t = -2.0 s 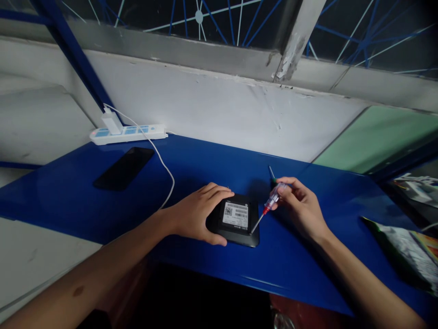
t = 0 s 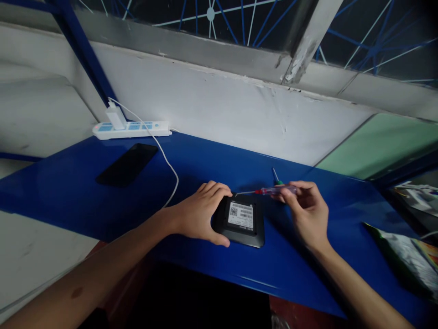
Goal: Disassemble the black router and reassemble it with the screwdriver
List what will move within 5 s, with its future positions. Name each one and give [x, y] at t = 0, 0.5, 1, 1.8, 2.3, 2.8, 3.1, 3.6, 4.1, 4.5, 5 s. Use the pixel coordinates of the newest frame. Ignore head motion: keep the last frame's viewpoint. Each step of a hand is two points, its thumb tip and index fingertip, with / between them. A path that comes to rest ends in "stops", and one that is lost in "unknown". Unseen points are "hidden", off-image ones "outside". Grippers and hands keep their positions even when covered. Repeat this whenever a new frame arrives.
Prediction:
screwdriver with clear purple and red handle: [266, 191] [258, 204] [254, 208] [284, 193] stops
right hand: [283, 190]/[291, 186] [277, 198]/[281, 194] [272, 202]/[278, 197] [300, 182]/[306, 176] [295, 187]/[306, 178] [304, 186]/[309, 173] [303, 185]/[306, 176] [303, 185]/[311, 170] [302, 186]/[305, 176] [307, 186]/[306, 175] [308, 186]/[305, 171]

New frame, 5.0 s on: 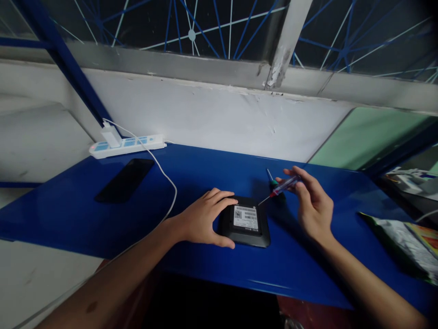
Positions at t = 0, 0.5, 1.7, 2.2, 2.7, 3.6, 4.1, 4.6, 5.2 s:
screwdriver with clear purple and red handle: [278, 190] [278, 191] [278, 191] [278, 192] [278, 204] stops
right hand: [298, 184]/[294, 169] [291, 184]/[292, 172] [294, 184]/[294, 169] [289, 184]/[292, 169] [285, 191]/[289, 177] [294, 192]/[285, 181] [297, 192]/[284, 182] [292, 192]/[286, 187] [294, 191]/[287, 182]

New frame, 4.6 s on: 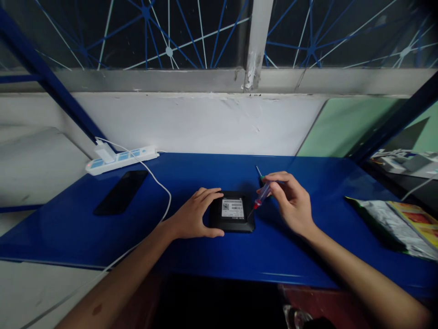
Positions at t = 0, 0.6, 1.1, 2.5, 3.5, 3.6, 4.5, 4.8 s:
screwdriver with clear purple and red handle: [259, 201] [259, 200] [258, 200] [258, 201] [231, 194] [231, 193] [229, 196] [230, 196]
right hand: [271, 185]/[266, 181] [272, 184]/[266, 176] [273, 184]/[264, 175] [269, 185]/[266, 174] [238, 181]/[240, 168] [237, 181]/[241, 169] [240, 185]/[235, 173] [236, 186]/[236, 174]

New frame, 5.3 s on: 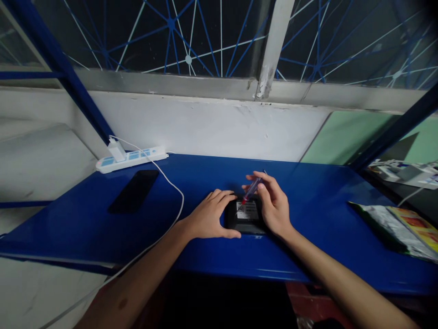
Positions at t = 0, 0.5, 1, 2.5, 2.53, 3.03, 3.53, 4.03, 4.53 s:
screwdriver with clear purple and red handle: [247, 196] [248, 197] [248, 197] [248, 195] [248, 194] [258, 188] [255, 193] [258, 193] [260, 192]
left hand: [240, 238]/[238, 199] [240, 238]/[239, 199] [241, 239]/[239, 199] [240, 239]/[239, 199] [240, 239]/[239, 199] [181, 178]/[168, 167] unknown
right hand: [260, 184]/[254, 175] [261, 184]/[254, 175] [260, 184]/[253, 177] [252, 188]/[252, 173] [252, 188]/[252, 172] [264, 179]/[268, 166] [260, 183]/[262, 169] [262, 181]/[265, 167] [263, 181]/[265, 167]

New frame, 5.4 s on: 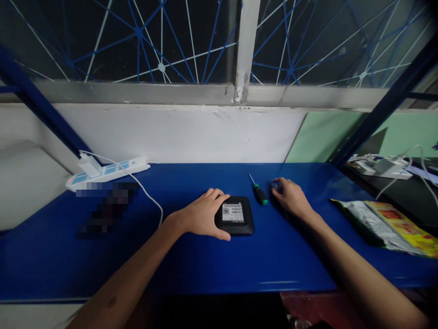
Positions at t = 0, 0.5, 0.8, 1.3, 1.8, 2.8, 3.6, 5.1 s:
screwdriver with clear purple and red handle: [275, 186] [256, 181] [255, 183] [255, 187] stops
right hand: [273, 188]/[273, 182] [257, 172]/[264, 160] [255, 177]/[260, 165] [256, 178]/[263, 168] [256, 179]/[262, 168] [260, 180]/[264, 167] stops

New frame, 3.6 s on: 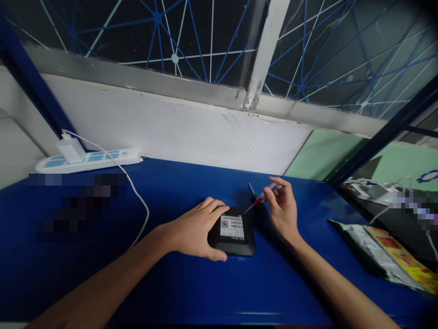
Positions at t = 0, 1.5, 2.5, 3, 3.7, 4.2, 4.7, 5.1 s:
black router with white label: [232, 231] [232, 232] [232, 231] [230, 221] stops
screwdriver with clear purple and red handle: [261, 198] [260, 199] [260, 199] [258, 207] stops
left hand: [226, 265]/[234, 210] [225, 266]/[234, 211] [224, 264]/[233, 210] [224, 248]/[224, 200] stops
right hand: [265, 189]/[269, 179] [267, 191]/[272, 177] [264, 190]/[272, 175] [258, 197]/[264, 181] [264, 194]/[265, 183] [269, 192]/[267, 184] [267, 192]/[264, 185] [264, 192]/[263, 185]

